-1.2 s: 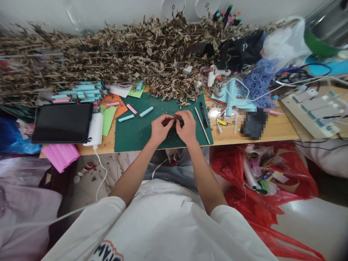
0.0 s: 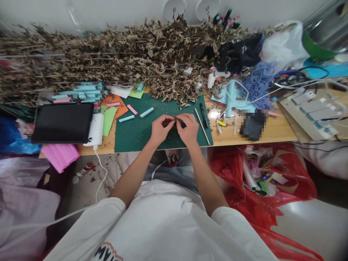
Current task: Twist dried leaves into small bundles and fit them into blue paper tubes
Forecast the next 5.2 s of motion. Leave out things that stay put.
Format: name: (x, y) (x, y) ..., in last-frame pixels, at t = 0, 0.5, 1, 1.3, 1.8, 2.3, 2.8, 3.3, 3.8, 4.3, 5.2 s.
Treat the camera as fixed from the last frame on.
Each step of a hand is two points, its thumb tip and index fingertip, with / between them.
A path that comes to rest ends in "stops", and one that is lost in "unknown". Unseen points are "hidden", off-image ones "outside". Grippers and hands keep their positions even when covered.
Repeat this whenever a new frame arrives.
left hand: (174, 122)/(174, 121) (173, 122)/(173, 120) (174, 123)/(173, 121) (173, 123)/(173, 121) (174, 123)/(174, 120) (173, 122)/(173, 120) (173, 122)/(172, 119) (172, 121)/(172, 119) (169, 118)/(170, 115) (170, 141)/(170, 116) (165, 121)/(168, 116)
right hand: (179, 119)/(176, 118) (176, 121)/(173, 120) (176, 122)/(175, 123) (179, 120)/(176, 120) (176, 122)/(174, 122) (177, 121)/(175, 120) (177, 121)/(175, 121) (175, 122)/(172, 120) (176, 121)/(173, 116) (188, 121)/(185, 117) (184, 120)/(179, 116)

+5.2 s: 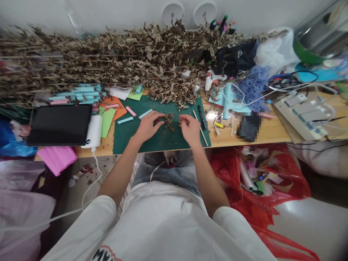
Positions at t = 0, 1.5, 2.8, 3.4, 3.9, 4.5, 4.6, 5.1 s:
left hand: (165, 123)/(167, 117) (164, 130)/(166, 121) (164, 101)/(177, 100) (162, 103)/(175, 98) (157, 91)/(168, 85) (148, 90)/(169, 80) (149, 89)/(167, 81) (154, 96)/(167, 85)
right hand: (183, 122)/(178, 118) (172, 128)/(168, 115) (165, 113)/(161, 108) (157, 104)/(155, 95) (148, 102)/(148, 85) (156, 94)/(155, 79) (155, 95)/(154, 80) (155, 93)/(164, 69)

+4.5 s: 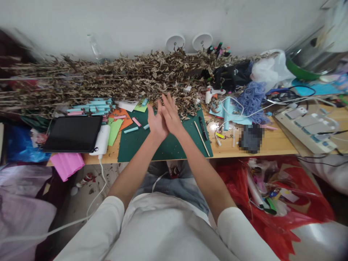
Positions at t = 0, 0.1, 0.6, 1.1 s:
left hand: (151, 102)/(171, 94) (153, 102)/(169, 94) (157, 108)/(169, 98) (150, 107)/(166, 96)
right hand: (158, 106)/(158, 93) (158, 107)/(157, 94) (157, 105)/(166, 85) (159, 107)/(165, 92)

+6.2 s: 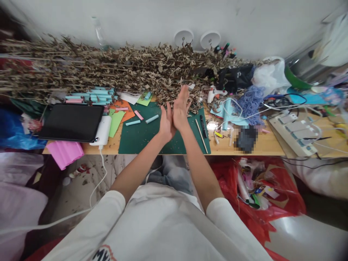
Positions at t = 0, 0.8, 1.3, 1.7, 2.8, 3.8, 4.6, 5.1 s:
small bundle of dried leaves: hidden (173, 123) (174, 120) (167, 120) (172, 124) stops
right hand: (175, 102)/(181, 88) (177, 126)/(177, 120) (168, 127)/(166, 128) (180, 123)/(178, 124) (178, 126)/(176, 125) (177, 127)/(176, 120) (176, 126)/(174, 123) (179, 126)/(176, 126)

